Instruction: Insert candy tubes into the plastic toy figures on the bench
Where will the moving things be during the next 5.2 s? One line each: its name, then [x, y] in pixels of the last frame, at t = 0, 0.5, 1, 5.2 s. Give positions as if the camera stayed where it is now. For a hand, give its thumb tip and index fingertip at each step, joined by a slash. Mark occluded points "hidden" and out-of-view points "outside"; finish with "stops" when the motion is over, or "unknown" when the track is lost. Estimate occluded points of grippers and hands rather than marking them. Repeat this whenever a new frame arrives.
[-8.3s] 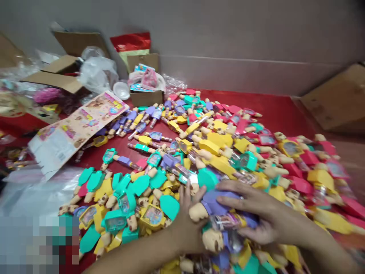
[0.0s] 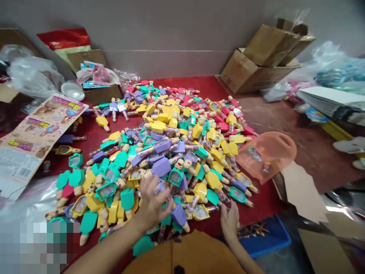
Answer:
left hand: [167, 199]/[170, 189] [177, 226]/[181, 218] [173, 221]/[178, 212] outside
right hand: [219, 201]/[226, 198] [200, 203]/[208, 194] [202, 205]/[204, 192] unknown

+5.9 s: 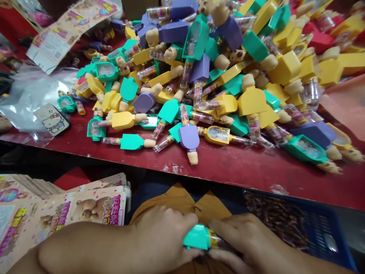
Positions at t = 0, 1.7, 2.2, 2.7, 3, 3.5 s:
yellow toy figure: hidden hidden hidden hidden [196, 224] [183, 162]
candy tube with yellow cap: hidden hidden hidden outside [261, 193] [213, 181]
translucent orange plastic scoop: [348, 103] outside outside stops
right hand: [210, 248]/[211, 252] outside outside outside/[340, 137] [252, 197]/[246, 187] [206, 183]/[203, 171]

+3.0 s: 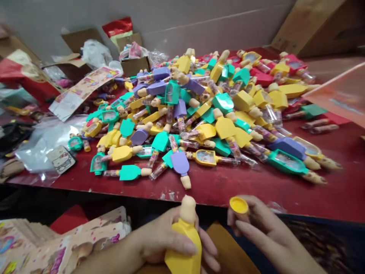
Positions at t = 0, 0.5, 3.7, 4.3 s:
yellow toy figure: [184, 247] [172, 187] hidden hidden
candy tube with yellow cap: [240, 212] [199, 204] hidden hidden
yellow toy figure: hidden hidden [193, 204] [198, 261]
candy tube with yellow cap: hidden hidden [289, 165] [220, 264]
left hand: [197, 235]/[196, 220] [170, 169]/[163, 169] [209, 217]/[202, 202] outside/[201, 266]
right hand: [234, 217]/[228, 207] [194, 206]/[192, 195] [304, 163]/[305, 165] [226, 266]/[218, 250]

